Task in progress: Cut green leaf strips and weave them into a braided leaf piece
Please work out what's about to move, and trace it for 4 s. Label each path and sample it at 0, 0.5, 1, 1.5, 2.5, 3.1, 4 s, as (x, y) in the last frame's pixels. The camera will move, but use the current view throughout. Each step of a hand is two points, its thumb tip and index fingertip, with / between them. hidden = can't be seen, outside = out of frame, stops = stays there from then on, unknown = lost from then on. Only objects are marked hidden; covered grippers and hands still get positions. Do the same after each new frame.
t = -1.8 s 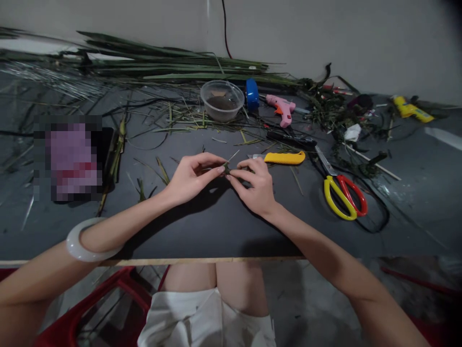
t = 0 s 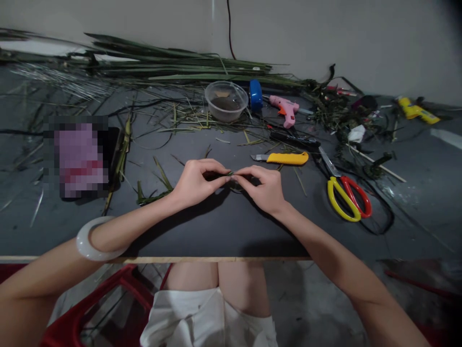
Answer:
braided green leaf piece: (220, 177) (210, 170) (208, 169) (211, 171) (216, 175) stops
left hand: (233, 178)/(231, 177) (229, 171)/(226, 170) (227, 167)/(222, 167) (231, 172)/(228, 173) (235, 179)/(231, 179) (234, 178)/(232, 178) (231, 171)/(231, 170)
right hand: (234, 177)/(232, 178) (257, 173)/(246, 171) (264, 165)/(250, 157) (257, 158)/(257, 157) (243, 175)/(251, 163) (236, 180)/(234, 163) (226, 192)/(226, 189)

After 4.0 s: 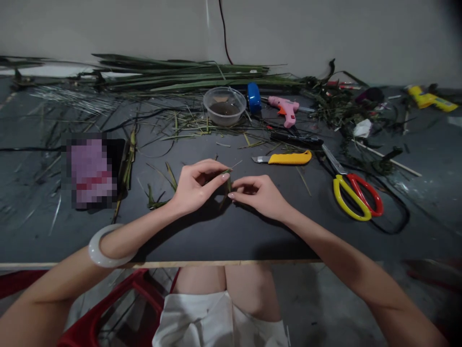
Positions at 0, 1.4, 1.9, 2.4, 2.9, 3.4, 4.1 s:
braided green leaf piece: (218, 180) (223, 184) (216, 183) (214, 183) (212, 179) (177, 154) (191, 171)
left hand: (231, 176)/(231, 174) (237, 185)/(237, 182) (232, 184)/(233, 181) (230, 183)/(232, 179) (227, 177)/(230, 175) (187, 160)/(201, 143) (224, 150)/(217, 144)
right hand: (228, 196)/(228, 193) (245, 183)/(239, 186) unknown

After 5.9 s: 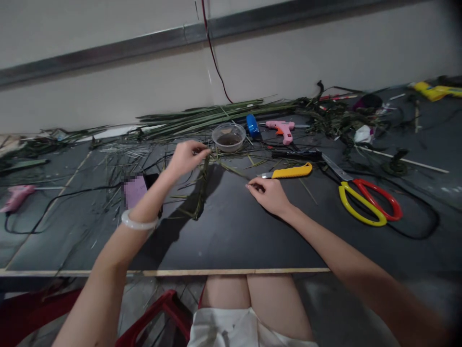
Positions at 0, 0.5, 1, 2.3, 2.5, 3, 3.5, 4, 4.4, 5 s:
braided green leaf piece: (202, 183) (205, 176) (204, 176) (216, 212) stops
long green leaf: hidden hidden hidden (270, 141) (302, 145) (315, 141) (253, 53) (76, 78) (245, 55) (281, 90)
long green leaf: hidden hidden hidden (277, 143) (313, 146) (347, 158) (331, 170) (319, 159) (283, 138) (240, 113)
left hand: (213, 154)/(211, 154) (193, 121)/(196, 120) unknown
right hand: (247, 187)/(247, 189) (244, 192)/(244, 194) (209, 182)/(199, 180) (239, 156)/(236, 159) (252, 154)/(249, 154) (246, 168)/(245, 163) (245, 169)/(245, 165) (274, 162)/(276, 156) (202, 124)/(202, 121) (216, 164)/(222, 163)

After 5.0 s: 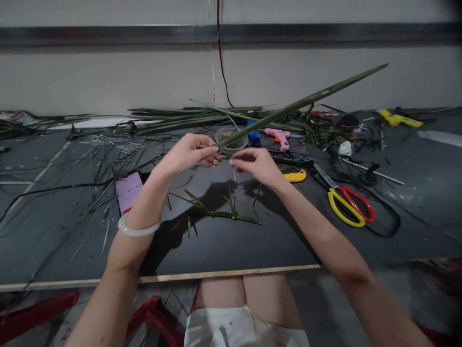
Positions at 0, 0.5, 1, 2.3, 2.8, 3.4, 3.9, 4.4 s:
braided green leaf piece: (222, 215) (229, 202) (215, 168) stops
yellow utility knife: (290, 177) (290, 177) (290, 179) (257, 198) (256, 201) (255, 200) (257, 200) (264, 198)
long green leaf: (300, 104) (306, 72) (289, 174) (274, 196) (272, 197) (273, 196) (276, 195) (247, 201)
left hand: (221, 149)/(218, 155) (212, 140)/(210, 147) (233, 186)/(234, 181) (223, 206)/(230, 206) (223, 207)/(229, 208) stops
right hand: (228, 166)/(231, 166) (238, 204)/(238, 205) (266, 185)/(266, 182) (250, 200)/(245, 202) (252, 202)/(245, 205) (250, 202)/(245, 206) (251, 201)/(246, 206) (259, 200)/(251, 204)

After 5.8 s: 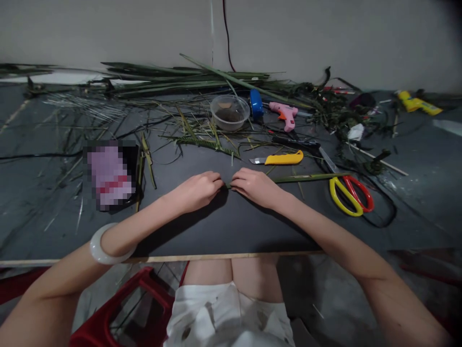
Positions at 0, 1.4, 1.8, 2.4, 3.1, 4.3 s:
yellow utility knife: (281, 159) (281, 159) (281, 159) (281, 159) (281, 158) (307, 173)
long green leaf: (278, 180) (181, 189) (190, 187) (197, 183) (197, 188) (207, 186)
left hand: (218, 187)/(221, 187) (179, 183)/(173, 207) (193, 182)/(195, 202) (179, 185)/(186, 189) (213, 200)/(221, 196) (239, 190)/(246, 184)

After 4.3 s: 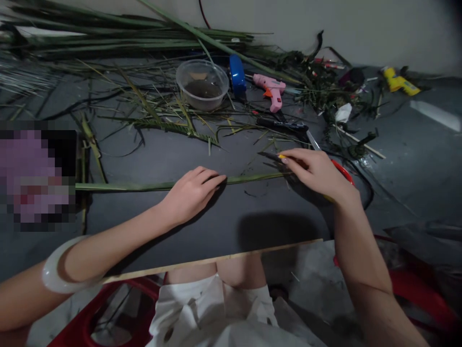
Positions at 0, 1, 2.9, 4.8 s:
long green leaf: (177, 185) (169, 181) outside (166, 165)
left hand: (217, 187)/(225, 178) (210, 177)/(215, 172) outside (145, 168)/(140, 157)
right hand: (284, 161)/(275, 158) (265, 180)/(262, 172) unknown

